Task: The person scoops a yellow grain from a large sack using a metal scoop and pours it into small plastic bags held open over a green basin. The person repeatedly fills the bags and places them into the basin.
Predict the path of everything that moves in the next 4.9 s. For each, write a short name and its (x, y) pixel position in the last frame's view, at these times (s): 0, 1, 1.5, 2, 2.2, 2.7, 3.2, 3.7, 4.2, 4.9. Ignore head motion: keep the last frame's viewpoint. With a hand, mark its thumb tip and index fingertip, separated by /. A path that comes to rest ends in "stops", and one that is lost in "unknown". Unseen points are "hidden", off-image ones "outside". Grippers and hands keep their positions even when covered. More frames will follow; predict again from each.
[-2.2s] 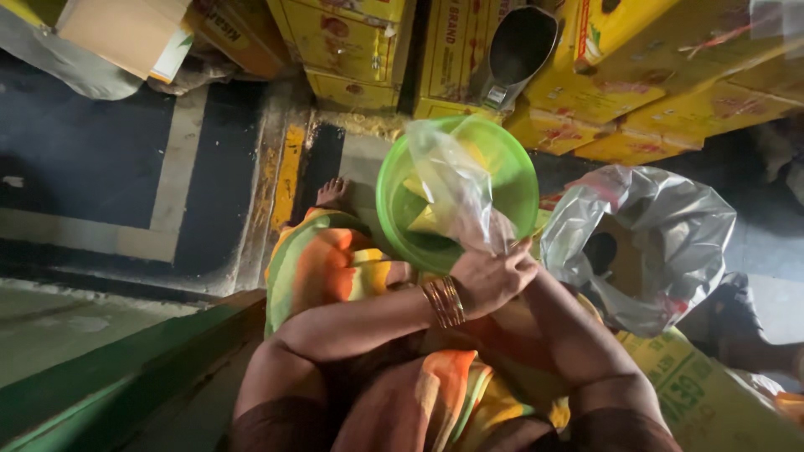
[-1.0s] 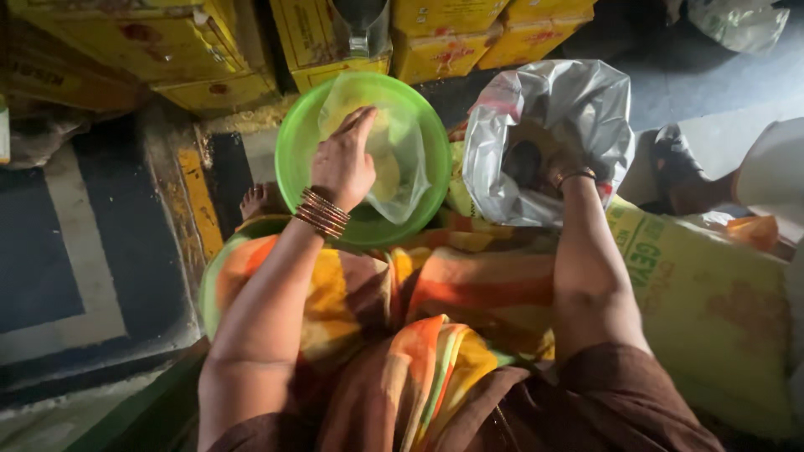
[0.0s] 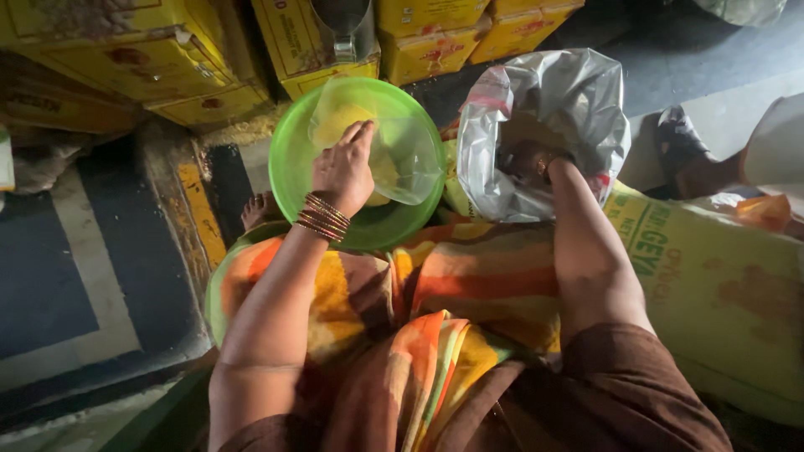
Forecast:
steel scoop cup with handle: (519, 163) (509, 154) (508, 145) (538, 132) (540, 137) (551, 129) (535, 102) (402, 180) (395, 178) (516, 147)
small clear plastic bag: (402, 157) (402, 161) (408, 162) (396, 147) (392, 157) (395, 194) (393, 182) (376, 190) (370, 190) (377, 183)
left hand: (359, 155)/(370, 124) (361, 163)/(378, 121) (368, 158)/(386, 120) (350, 148)/(361, 111) (329, 165)/(344, 132) (368, 209)/(383, 189) (359, 193)/(368, 167) (349, 199)/(356, 171) (364, 189)/(369, 153) (348, 191)/(356, 159)
right hand: (507, 169)/(509, 165) (483, 145)/(489, 145) (498, 119)/(501, 126) (576, 112)/(575, 120) (603, 117)/(599, 121) (595, 115)/(582, 120) (585, 109)/(580, 109) (451, 166)/(449, 157) (366, 213)/(378, 189) (506, 122)/(532, 114)

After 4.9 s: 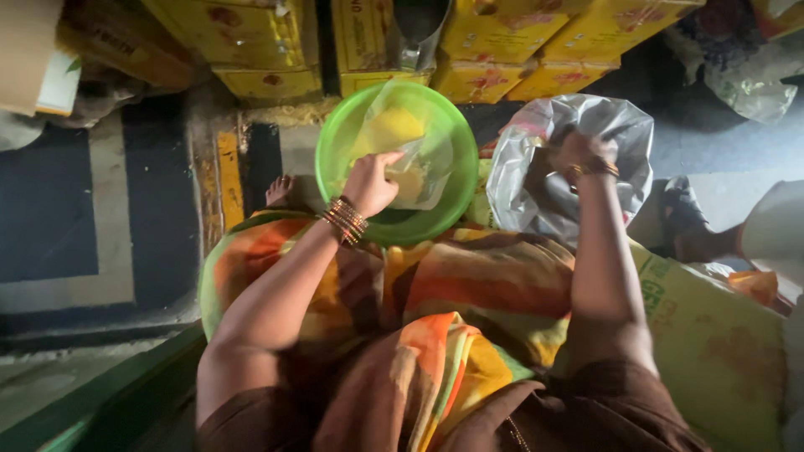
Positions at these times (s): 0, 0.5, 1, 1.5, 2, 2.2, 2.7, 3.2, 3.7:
steel scoop cup with handle: (550, 176) (567, 189) (538, 184) (547, 179) (570, 156) (523, 154) (442, 156) (505, 148) (543, 174)
left hand: (389, 180)/(403, 151) (389, 182)/(402, 153) (392, 183)/(406, 153) (388, 179)/(401, 151) (382, 167)/(392, 134) (378, 167)/(392, 130) (380, 165)/(392, 126) (377, 165)/(392, 132) (379, 170)/(395, 141)
right hand: (542, 152)/(567, 150) (512, 177)/(519, 173) (513, 166)/(519, 162) (563, 159)/(563, 166) (633, 157)/(626, 167) (587, 153)/(588, 157) (402, 178)/(421, 158) (486, 155)/(502, 136) (525, 163)/(541, 163)

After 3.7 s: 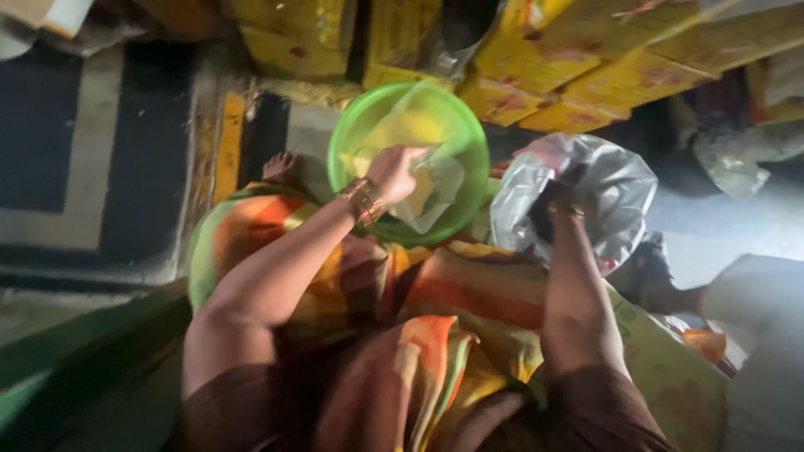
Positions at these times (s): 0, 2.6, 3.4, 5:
steel scoop cup with handle: (548, 211) (558, 239) stops
small clear plastic bag: (427, 195) (425, 190) (385, 186) (373, 206)
left hand: (406, 176)/(427, 151) (404, 169)/(425, 149) (388, 118)/(405, 109) (433, 134)/(448, 128)
right hand: (535, 197)/(549, 200) (489, 213)/(489, 184) (413, 190)/(410, 190) unknown

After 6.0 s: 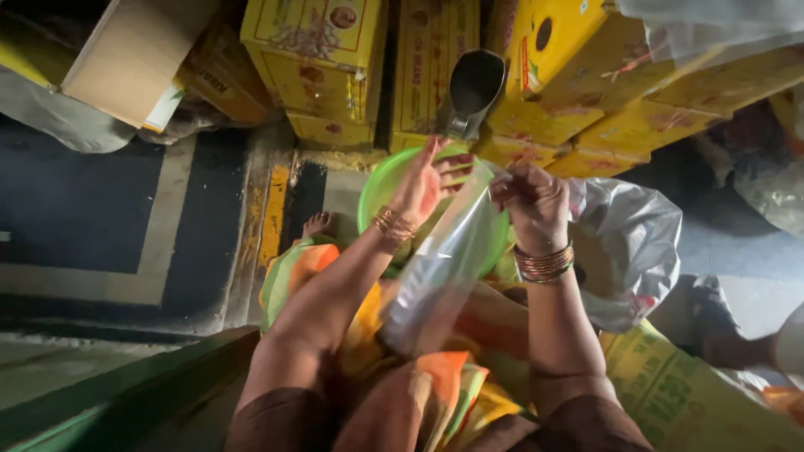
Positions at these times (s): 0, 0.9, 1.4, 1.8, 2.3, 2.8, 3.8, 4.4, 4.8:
small clear plastic bag: (442, 257) (464, 180) (456, 188) (458, 179) (443, 135) (457, 109) (524, 210) (470, 208) (480, 258)
left hand: (433, 141)/(454, 140) (449, 178)/(448, 176) (447, 194)/(447, 200) (470, 202)/(444, 201) (487, 191)/(466, 202) (457, 160)/(428, 119) (522, 291)/(542, 289) (491, 264)/(519, 229) (471, 247)/(484, 232)
right hand: (499, 185)/(502, 175) (500, 138)/(499, 132) (492, 142)/(491, 136) (490, 143)/(491, 132) (506, 143)/(508, 151) (511, 157)/(491, 149) (491, 167)/(504, 138) (465, 226)/(463, 216) (477, 259)/(468, 252)

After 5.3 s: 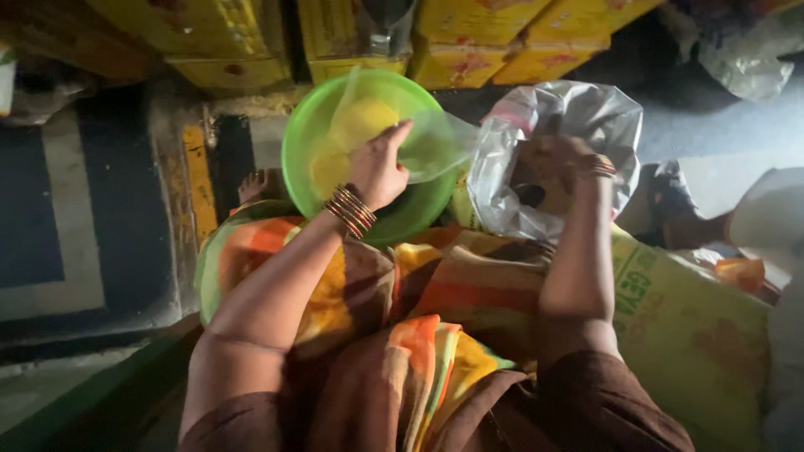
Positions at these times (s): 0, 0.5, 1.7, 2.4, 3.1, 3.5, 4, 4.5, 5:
steel scoop cup with handle: (530, 196) (528, 182) (524, 183) (514, 177) (517, 178) (513, 178) (521, 175) (522, 177) (528, 183)
small clear plastic bag: (433, 147) (433, 146) (391, 128) (401, 152) (407, 162) (409, 154) (408, 142) (411, 157) (423, 164)
left hand: (394, 163)/(408, 121) (394, 163)/(406, 118) (340, 156)/(350, 113) (363, 161)/(382, 121) (365, 165)/(388, 125) (370, 157)/(388, 120) (369, 154)/(383, 110) (370, 162)/(387, 120) (381, 167)/(399, 129)
right hand: (556, 160)/(556, 151) (530, 175)/(532, 165) (518, 186)/(521, 172) (499, 167)/(503, 143) (501, 159)/(502, 151) (497, 159)/(500, 144) (503, 159)/(508, 157) (494, 154)/(496, 156) (529, 147)/(521, 152)

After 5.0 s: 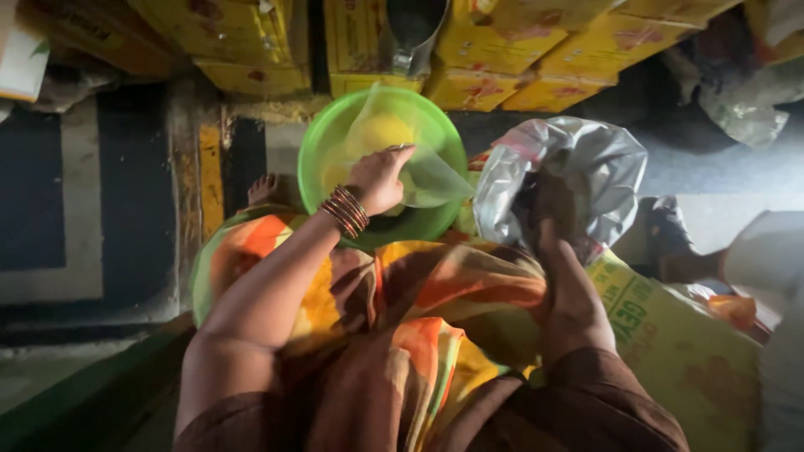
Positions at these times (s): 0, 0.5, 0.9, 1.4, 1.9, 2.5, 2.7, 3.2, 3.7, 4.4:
steel scoop cup with handle: (534, 203) (558, 190) (561, 166) (448, 176) (427, 151) (561, 189) (537, 183) (528, 195) stops
small clear plastic bag: (433, 178) (441, 171) (424, 159) (387, 161) (402, 170) (399, 156) (393, 154) (401, 150) (401, 147) (403, 154)
left hand: (393, 178)/(413, 144) (402, 176)/(420, 141) (393, 167)/(402, 142) (404, 165)/(414, 131) (397, 157)/(409, 122) (388, 143)/(391, 113) (377, 143)/(384, 114) (375, 148)/(385, 119) (377, 150)/(383, 116) (378, 161)/(384, 130)
right hand: (535, 171)/(527, 176) (593, 200)/(590, 206) (627, 187)/(623, 188) (485, 170)/(492, 164) (394, 160)/(410, 137) (556, 151)/(572, 150) (536, 154)/(552, 160) (491, 170)/(495, 156) (502, 184)/(509, 178) (520, 172)/(526, 177)

